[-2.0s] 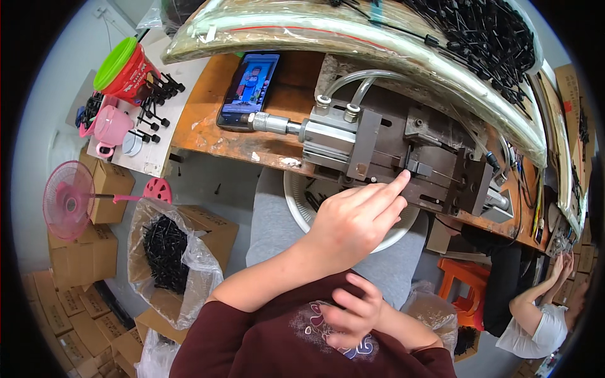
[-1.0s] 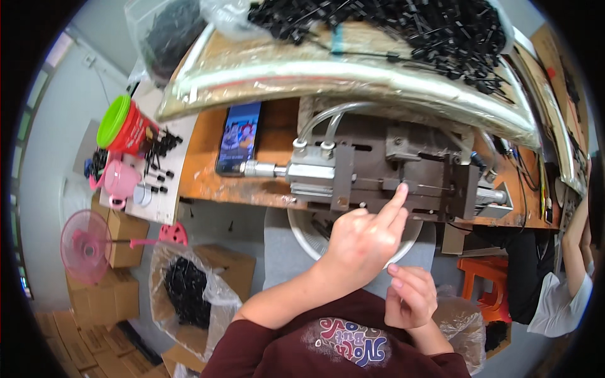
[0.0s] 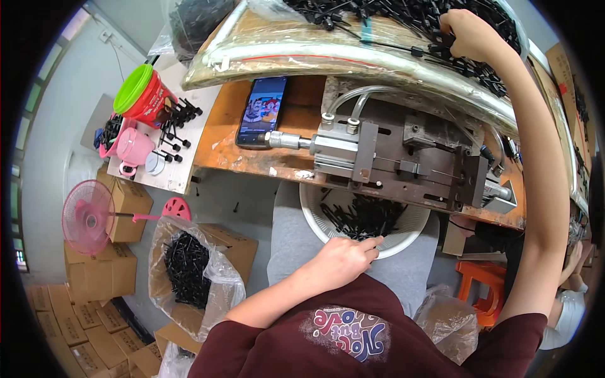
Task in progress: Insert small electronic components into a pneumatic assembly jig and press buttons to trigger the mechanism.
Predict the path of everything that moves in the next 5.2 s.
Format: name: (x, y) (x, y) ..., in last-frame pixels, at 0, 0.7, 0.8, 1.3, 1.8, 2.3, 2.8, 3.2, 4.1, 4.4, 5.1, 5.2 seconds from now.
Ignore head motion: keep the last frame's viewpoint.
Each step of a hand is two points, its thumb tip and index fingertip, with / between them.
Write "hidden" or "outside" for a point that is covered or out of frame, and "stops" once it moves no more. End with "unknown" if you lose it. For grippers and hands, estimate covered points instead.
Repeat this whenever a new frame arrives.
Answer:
bunch of black plastic rods: (442, 40) (424, 42) (424, 38) (431, 20) (442, 23) (461, 33) (445, 194) (439, 224) (466, 235) stops
black plastic rod with cap: hidden hidden hidden hidden hidden hidden hidden (433, 198) (418, 163) (418, 163) (406, 224) (400, 209)
left hand: (366, 266)/(371, 256) (370, 264)/(372, 255) (370, 263)/(373, 253) (375, 254)/(383, 238) (391, 261)/(409, 236) (393, 233)/(412, 216) (402, 216)/(426, 193) (408, 243)/(425, 220) (408, 209)/(411, 197) (408, 208)/(411, 196) (399, 253)/(410, 227) (405, 258)/(418, 222)
right hand: (461, 49)/(451, 31) (442, 52)/(444, 42) (443, 52)/(446, 44) (430, 36)/(445, 29) (442, 7)/(446, 9) (469, 20)/(460, 18) (442, 188)/(432, 187) (437, 222)/(428, 222) (469, 232)/(466, 222) (470, 235)/(467, 228) (475, 231)/(472, 224) (471, 230)/(468, 223)

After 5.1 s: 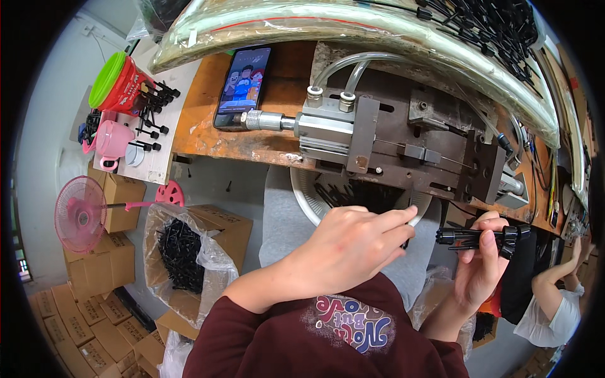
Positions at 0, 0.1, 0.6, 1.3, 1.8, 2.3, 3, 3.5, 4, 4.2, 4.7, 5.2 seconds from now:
bunch of black plastic rods: (478, 239) (475, 237) (471, 235) (498, 222) (492, 243) (471, 251) (476, 255) (483, 254) (478, 250) (470, 253) (470, 257) (483, 247)
black plastic rod with cap: (408, 219) (402, 203) hidden hidden hidden hidden hidden hidden hidden hidden hidden hidden
black plastic rod with cap: hidden hidden hidden hidden hidden hidden (422, 168) (424, 149) (424, 148) (422, 166) hidden hidden
black plastic rod with cap: hidden hidden hidden hidden hidden hidden hidden hidden hidden hidden (443, 209) (423, 153)
left hand: (399, 251)/(412, 223) (405, 259)/(423, 219) (412, 277)/(430, 260) (410, 209)/(416, 191) (409, 202)/(415, 186) (423, 236)/(428, 212) (399, 221)/(416, 201) (404, 204)/(415, 186) (406, 205)/(414, 186) (438, 273)/(455, 219) (421, 261)/(440, 226) (407, 208)/(417, 192)
right hand: (486, 232)/(482, 222) (482, 231)/(478, 221) (474, 228)/(467, 219) (495, 224)/(501, 209) (470, 225)/(488, 222) (455, 228)/(470, 220) (450, 225)/(478, 230) (465, 246)/(480, 233) (462, 230)/(475, 228) (456, 232)/(469, 230) (461, 234)/(479, 222) (474, 238)/(490, 243)

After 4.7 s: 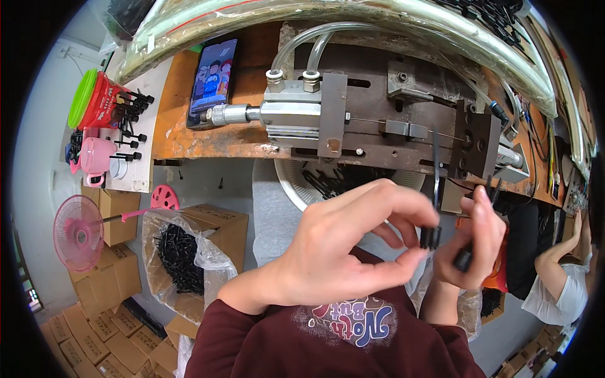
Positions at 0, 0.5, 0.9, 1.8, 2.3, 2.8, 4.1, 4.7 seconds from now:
bunch of black plastic rods: (470, 241) (483, 229) (476, 220) (465, 219) hidden hidden hidden hidden
black plastic rod with cap: (435, 191) (410, 130) (409, 124) (399, 177) hidden hidden hidden hidden
black plastic rod with cap: hidden hidden hidden hidden (421, 157) (409, 127) (407, 148) (408, 143)
black plastic rod with cap: hidden hidden hidden hidden (453, 205) (481, 221) (385, 217) (390, 230)
left hand: (414, 250)/(432, 211) (397, 191)/(406, 173) (395, 183)/(403, 168) (396, 237)/(406, 210) (403, 220)/(421, 195) (397, 184)/(403, 166) (369, 251)/(376, 237) (367, 257)/(378, 246)
right hand: (458, 216)/(477, 202) (473, 220)/(491, 224) (457, 206)/(474, 208) (454, 209)/(464, 198) (442, 201)/(444, 185) (469, 264)/(507, 184) (402, 189)/(408, 177) (407, 183)/(413, 172)

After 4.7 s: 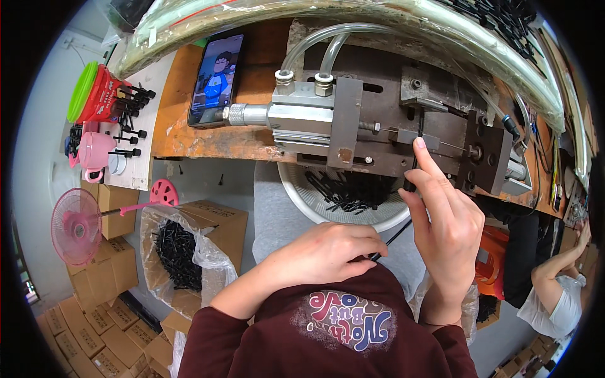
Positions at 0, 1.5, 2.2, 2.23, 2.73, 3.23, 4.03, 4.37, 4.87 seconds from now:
black plastic rod with cap: (393, 238) (385, 244) (392, 253) (393, 253) (407, 255) (427, 249) (412, 276) (406, 248) (401, 251)
left hand: (369, 264)/(381, 254) (372, 259)/(384, 254) (385, 265)/(393, 267) (385, 265)/(394, 267) (402, 262)/(410, 272) (423, 259)/(423, 264) (412, 276)/(418, 286) (365, 238)/(368, 224) (350, 238)/(350, 233)
right hand: (414, 192)/(421, 182) (404, 232)/(390, 214) (407, 231)/(405, 227) (408, 232)/(406, 228) (424, 232)/(417, 228) (434, 231)/(438, 228) (436, 239)/(426, 241) (437, 221)/(425, 223) (432, 230)/(421, 231)

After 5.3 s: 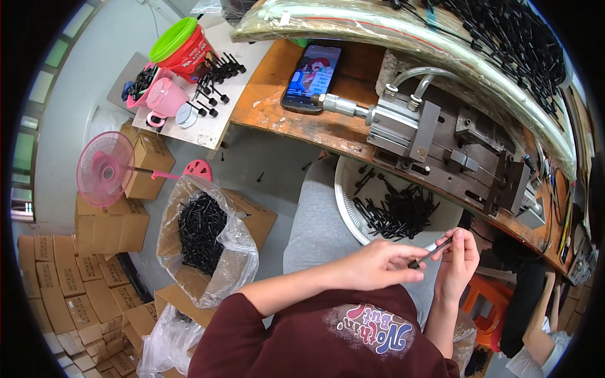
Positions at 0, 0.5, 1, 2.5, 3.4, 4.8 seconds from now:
black plastic rod with cap: (431, 252) (448, 258) hidden hidden hidden hidden
black plastic rod with cap: (209, 110) (209, 110) (209, 110) (209, 110) (328, 173) (457, 245)
left hand: (415, 271)/(428, 252) (439, 273)/(441, 261) (438, 291)/(436, 292) (212, 102)/(198, 95) (325, 192)/(352, 143) (426, 279)/(438, 262)
right hand: (461, 233)/(450, 235) (486, 235)/(475, 236) unknown

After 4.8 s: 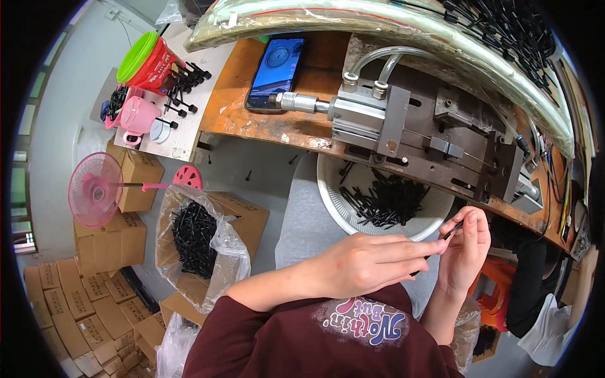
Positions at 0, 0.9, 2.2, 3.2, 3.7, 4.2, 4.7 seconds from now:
black plastic rod with cap: (444, 238) (438, 237) (428, 235) (429, 241) (437, 218) (455, 155) (447, 149)
left hand: (410, 278)/(422, 260) (408, 273)/(417, 259) (398, 270)/(411, 254) (397, 279)/(413, 261) (411, 256)/(425, 238) (439, 204)/(445, 190) (438, 201)/(446, 183)
right hand: (474, 212)/(459, 217) (466, 211)/(452, 216) (454, 208)/(437, 206) (450, 221)/(442, 219) (448, 225)/(439, 220) (442, 233)/(433, 231) (437, 232)/(428, 231)

